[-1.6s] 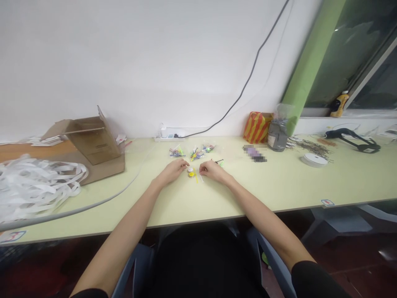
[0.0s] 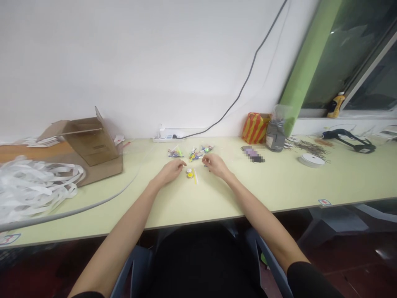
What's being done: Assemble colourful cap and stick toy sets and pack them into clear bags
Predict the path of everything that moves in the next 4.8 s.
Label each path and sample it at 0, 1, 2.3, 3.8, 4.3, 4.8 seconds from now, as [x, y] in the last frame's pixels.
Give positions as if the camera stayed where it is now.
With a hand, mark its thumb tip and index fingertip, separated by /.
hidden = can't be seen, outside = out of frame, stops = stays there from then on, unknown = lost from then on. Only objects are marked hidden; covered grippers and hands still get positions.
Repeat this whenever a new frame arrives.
left hand: [183, 166]/[187, 167] [183, 165]/[190, 166] [192, 160]/[193, 161] [190, 185]/[191, 181] [192, 184]/[191, 181] [194, 183]/[192, 180]
right hand: [206, 163]/[203, 164] [214, 164]/[212, 163] [199, 160]/[202, 163] [205, 172]/[205, 174] stops

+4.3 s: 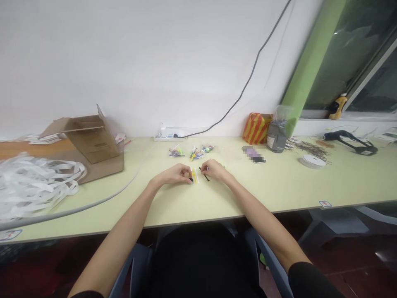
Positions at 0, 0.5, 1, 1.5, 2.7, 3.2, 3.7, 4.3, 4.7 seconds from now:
left hand: [193, 184]/[191, 180] [194, 182]/[192, 180] [185, 164]/[185, 166] [183, 162]/[184, 165] [184, 164]/[184, 166] [184, 164]/[185, 166] [185, 165]/[186, 167] [186, 166]/[187, 168] [190, 166]/[193, 156]
right hand: [204, 174]/[202, 174] [203, 173]/[203, 173] [202, 174]/[201, 175] [199, 174]/[200, 175] [198, 174]/[200, 175] [211, 160]/[209, 161] [210, 166]/[208, 166] [208, 164]/[204, 167] [200, 158]/[201, 159]

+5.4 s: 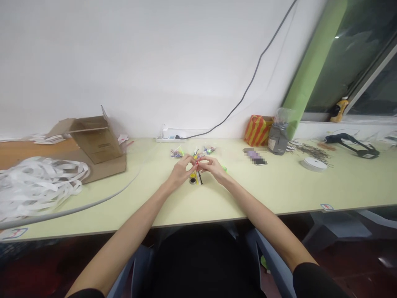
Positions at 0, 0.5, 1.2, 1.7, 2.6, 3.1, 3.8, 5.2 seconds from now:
red stick: [199, 164] [200, 167] [199, 171] [203, 172] [210, 178] [210, 178] [201, 177] [202, 177]
left hand: [197, 165]/[196, 167] [199, 166]/[199, 165] [199, 167]/[197, 172] [189, 159]/[190, 162] [196, 167]/[194, 166] [197, 167]/[195, 166] [197, 167]/[195, 166] [199, 171]/[197, 167]
right hand: [198, 164]/[197, 162] [199, 162]/[201, 163] [198, 163]/[199, 166] [201, 162]/[206, 166] [206, 166]/[209, 170] [211, 177]/[209, 178] [200, 173]/[199, 174] [197, 165]/[196, 166]

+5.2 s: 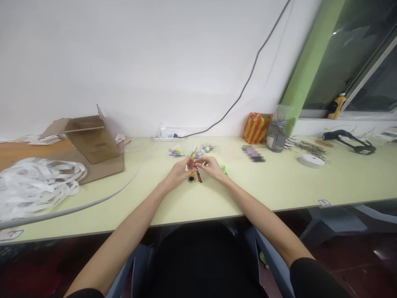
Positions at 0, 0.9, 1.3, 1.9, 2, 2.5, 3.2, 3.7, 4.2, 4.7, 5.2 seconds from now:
blue stick: hidden hidden hidden [216, 166] [212, 162] [200, 164] [199, 159] [199, 158] [207, 162] [210, 168] [205, 164]
left hand: [197, 169]/[195, 165] [186, 160]/[189, 157] [187, 159]/[189, 156] [187, 159]/[189, 156] [188, 159]/[190, 156] [200, 170]/[198, 161] [198, 164]/[196, 161] [198, 165]/[197, 164] [192, 161]/[192, 165] stops
right hand: [195, 163]/[194, 164] [206, 167]/[202, 169] [206, 164]/[202, 163] [216, 170]/[214, 168] [214, 166]/[213, 165] [197, 162]/[197, 160] [197, 161]/[197, 163] [197, 161]/[199, 162] [202, 155]/[205, 158] [211, 164]/[210, 165] [205, 161]/[204, 162]

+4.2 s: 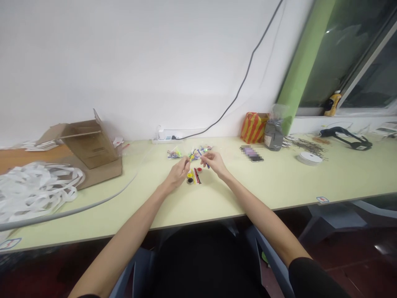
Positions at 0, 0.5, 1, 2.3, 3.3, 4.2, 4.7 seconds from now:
blue stick: [205, 163] [209, 169] [204, 165] [199, 175] stops
green stick: [222, 164] [222, 164] [222, 164] [222, 164] hidden hidden [208, 154]
green cap: [221, 165] [221, 165] [221, 165] [221, 165] hidden hidden [213, 157]
left hand: [190, 163]/[190, 166] [190, 163]/[189, 166] [190, 163]/[189, 165] [192, 163]/[191, 165] [178, 168]/[179, 167] [179, 170]/[180, 170] [184, 165]/[186, 165]
right hand: [200, 156]/[203, 159] [209, 165]/[208, 166] [203, 162]/[203, 163] [196, 165]/[196, 166] [205, 176]/[204, 176] [216, 160]/[214, 160] [208, 160]/[206, 158]

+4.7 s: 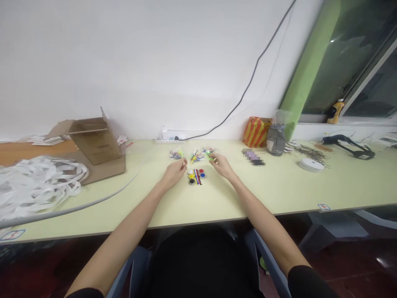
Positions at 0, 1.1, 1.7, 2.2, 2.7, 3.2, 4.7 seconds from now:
green stick: [210, 156] [198, 162] [205, 160] [210, 158] [210, 157] [211, 157] [199, 178]
green cap: [215, 159] [194, 161] hidden hidden hidden hidden hidden
left hand: [186, 166]/[188, 165] [195, 164]/[195, 169] [192, 162]/[190, 166] stops
right hand: [210, 162]/[208, 160] [201, 161]/[202, 164] [201, 160]/[205, 163] [206, 157]/[208, 159] [208, 157]/[210, 157] [210, 155]/[212, 156] [197, 173]/[197, 173]

